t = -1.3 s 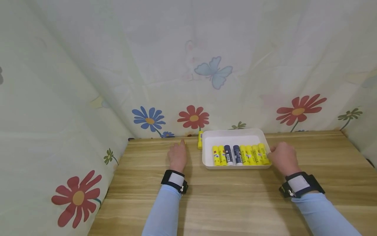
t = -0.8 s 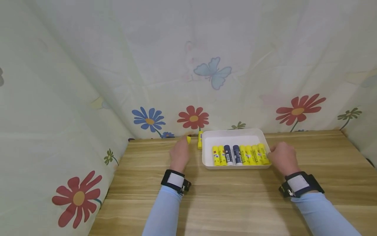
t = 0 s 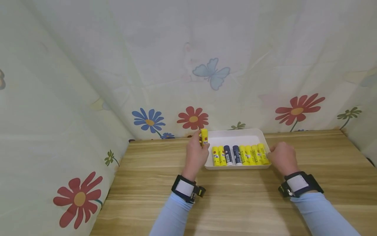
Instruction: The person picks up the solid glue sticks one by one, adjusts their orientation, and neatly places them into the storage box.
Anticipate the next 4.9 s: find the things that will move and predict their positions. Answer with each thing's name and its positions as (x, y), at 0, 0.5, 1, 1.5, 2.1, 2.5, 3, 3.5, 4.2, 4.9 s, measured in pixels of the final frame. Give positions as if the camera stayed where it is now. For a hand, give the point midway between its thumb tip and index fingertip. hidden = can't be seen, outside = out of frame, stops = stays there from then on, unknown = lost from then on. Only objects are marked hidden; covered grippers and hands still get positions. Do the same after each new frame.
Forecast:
yellow glue stick: (204, 137) (210, 146) (211, 149) (212, 150) (214, 152) (213, 152) (214, 152) (214, 153) (213, 157) (213, 157)
left hand: (207, 136) (213, 147) (213, 151) (214, 154) (216, 157) (218, 158) (217, 158) (216, 152) (196, 134) (205, 145)

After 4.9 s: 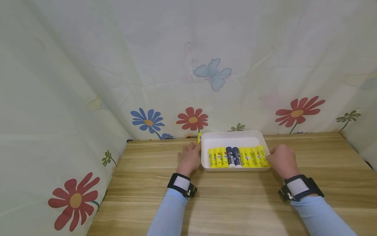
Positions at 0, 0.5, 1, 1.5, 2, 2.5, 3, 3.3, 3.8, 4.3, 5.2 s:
yellow glue stick: (199, 140) (198, 144) (188, 147) (175, 161) (192, 145) (201, 139) (207, 146) (207, 149) (209, 152) (209, 154) (207, 157)
left hand: (204, 146) (204, 150) (199, 155) (193, 156) (195, 146) (205, 131) (210, 138) (212, 143) (213, 149) (211, 148) (206, 159)

